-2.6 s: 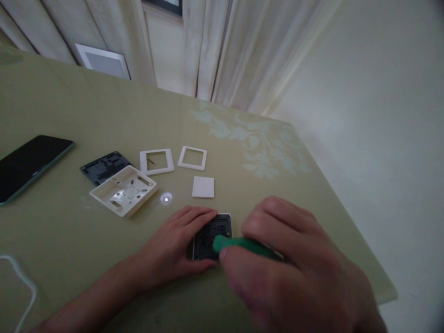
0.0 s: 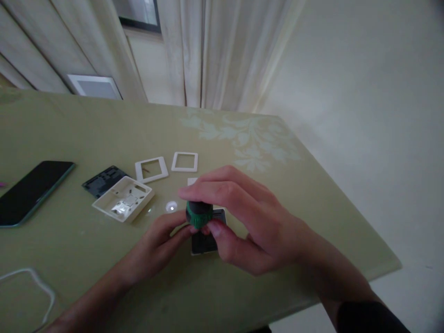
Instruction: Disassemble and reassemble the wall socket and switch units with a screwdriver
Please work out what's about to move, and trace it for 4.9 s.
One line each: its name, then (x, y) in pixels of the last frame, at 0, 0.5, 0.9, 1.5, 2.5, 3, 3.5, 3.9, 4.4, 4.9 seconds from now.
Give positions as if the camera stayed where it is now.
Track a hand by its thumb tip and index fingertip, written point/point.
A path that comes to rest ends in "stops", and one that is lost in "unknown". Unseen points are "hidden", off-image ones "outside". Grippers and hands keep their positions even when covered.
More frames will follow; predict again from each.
green-handled screwdriver: (199, 214) (206, 225) (193, 232) (226, 221) (247, 179) (244, 178) (244, 179) stops
black square switch module: (206, 238) (218, 227) (216, 231) (201, 231) (207, 245) (207, 246) (203, 234) (205, 228) stops
white square mounting box: (207, 253) (207, 253) hidden hidden (230, 268) (234, 265) (232, 247) stops
left hand: (196, 227)/(204, 230) (202, 227)/(205, 226) (203, 230)/(203, 229) (215, 242)/(209, 211) (199, 262)/(211, 232) (200, 264)/(219, 226) (199, 250)/(211, 212) (203, 239)/(213, 210) (203, 241)/(210, 214) (198, 245)/(206, 211)
right hand: (213, 218)/(180, 201) (191, 252)/(179, 203) (194, 258)/(178, 228) (207, 247)/(208, 220) (255, 173)/(253, 176) (255, 174)/(251, 175) (253, 174)/(249, 175) (252, 174)/(249, 174) (257, 172)/(253, 177) (255, 173)/(253, 179)

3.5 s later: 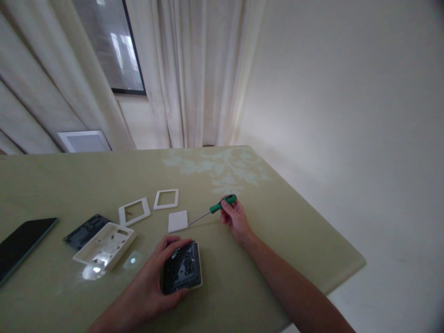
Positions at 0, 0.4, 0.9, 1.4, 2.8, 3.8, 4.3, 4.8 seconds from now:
black square switch module: (182, 267) (184, 261) (184, 260) (186, 259) (187, 265) (185, 269) (185, 268) (182, 275)
white square mounting box: (199, 267) (199, 263) (199, 263) (201, 267) (198, 268) (196, 272) (196, 272) (193, 278)
left hand: (180, 286)/(189, 242) (184, 274)/(191, 241) (184, 275)/(189, 245) (179, 281)/(185, 243) (180, 285)/(189, 248) (176, 290)/(189, 247) (178, 293)/(189, 247) (172, 303)/(190, 255)

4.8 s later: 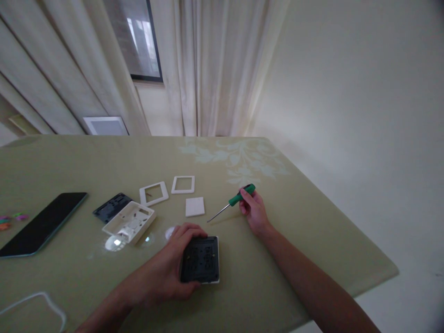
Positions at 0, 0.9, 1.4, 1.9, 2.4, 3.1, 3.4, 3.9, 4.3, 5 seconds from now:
green-handled screwdriver: (236, 199) (215, 202) (204, 205) (196, 237) (202, 225) (200, 228) (200, 231) (200, 220) (205, 231) (234, 194)
black square switch module: (201, 259) (204, 248) (204, 250) (192, 258) (203, 253) (198, 254) (194, 253) (201, 251) (203, 247) (170, 214)
white square mounting box: (217, 264) (202, 273) (206, 263) (204, 264) (208, 263) (207, 263) (205, 263) (213, 262) (209, 261) (209, 261)
left hand: (191, 284)/(208, 241) (202, 257)/(204, 230) (202, 267)/(203, 236) (200, 259)/(205, 238) (203, 260)/(205, 237) (202, 259)/(203, 243) (203, 256)/(203, 242) (206, 259)/(203, 239) (207, 259)/(205, 229) (156, 206)/(176, 197)
right hand: (241, 190)/(241, 195) (201, 206)/(205, 195) (192, 209)/(194, 200) (175, 240)/(185, 235) (184, 228)/(195, 225) (186, 232)/(188, 230) (189, 235)/(188, 228) (190, 227)/(184, 215) (209, 218)/(188, 206) (243, 189)/(245, 197)

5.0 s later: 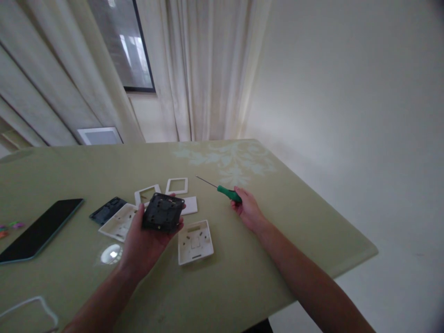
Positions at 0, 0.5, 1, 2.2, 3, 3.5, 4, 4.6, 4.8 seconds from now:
green-handled screwdriver: (224, 191) (211, 197) (206, 208) (204, 212) (202, 220) (212, 211) (214, 215) (227, 200) (229, 198)
black square switch module: (164, 212) (166, 223) (166, 223) (168, 224) (171, 222) (174, 227) (195, 240) (213, 223) (213, 218)
left hand: (150, 205)/(169, 196) (149, 211)/(170, 203) (153, 212)/(167, 202) (153, 213)/(169, 204) (154, 213)/(171, 203) (155, 213)/(175, 204) (178, 221)/(195, 221) (162, 237)/(162, 241) (165, 231)/(165, 238)
right hand: (232, 185)/(235, 193) (221, 195)/(216, 198) (216, 201)/(211, 206) (214, 207)/(209, 212) (210, 216)/(202, 220) (214, 214)/(207, 213) (204, 231)/(212, 224) (217, 205)/(221, 205) (218, 202)/(223, 203)

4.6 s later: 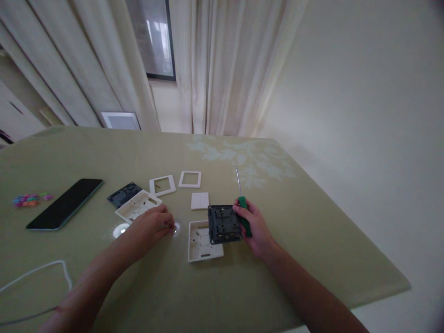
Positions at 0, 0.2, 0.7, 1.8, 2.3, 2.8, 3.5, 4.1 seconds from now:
green-handled screwdriver: (242, 203) (245, 201) (251, 197) (255, 193) (241, 198) (251, 221) (244, 220) (244, 194)
black square switch module: (224, 224) (225, 218) (228, 210) (233, 198) (215, 186) stops
white square mounting box: (204, 241) (204, 241) (204, 241) (204, 241) (214, 237) (214, 238) (219, 237) (224, 206)
small metal screw: (172, 227) (175, 227) (187, 176) (191, 182) (191, 182) (191, 182) (191, 182) hidden
left hand: (172, 229)/(172, 232) (176, 224)/(175, 231) (193, 160)/(193, 164) (192, 213)/(197, 211) (210, 243)/(214, 215) (187, 219)/(206, 208) (189, 223)/(206, 210) (187, 223)/(201, 209)
right hand: (232, 206)/(235, 207) (234, 203)/(237, 205) (242, 198)/(243, 198) (243, 191)/(247, 197) (231, 195)/(235, 202) (234, 221)/(242, 223) (229, 220)/(236, 223) (237, 192)/(240, 191)

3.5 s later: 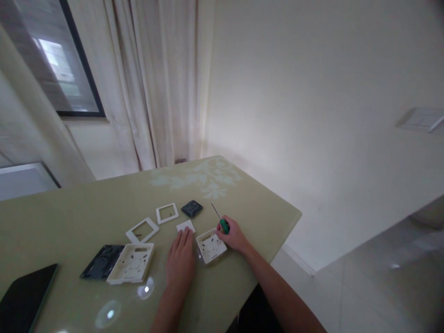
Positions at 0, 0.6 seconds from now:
green-handled screwdriver: (223, 223) (216, 205)
white square mounting box: (211, 245) (205, 221)
right hand: (213, 229)/(218, 229) (211, 205)/(212, 205)

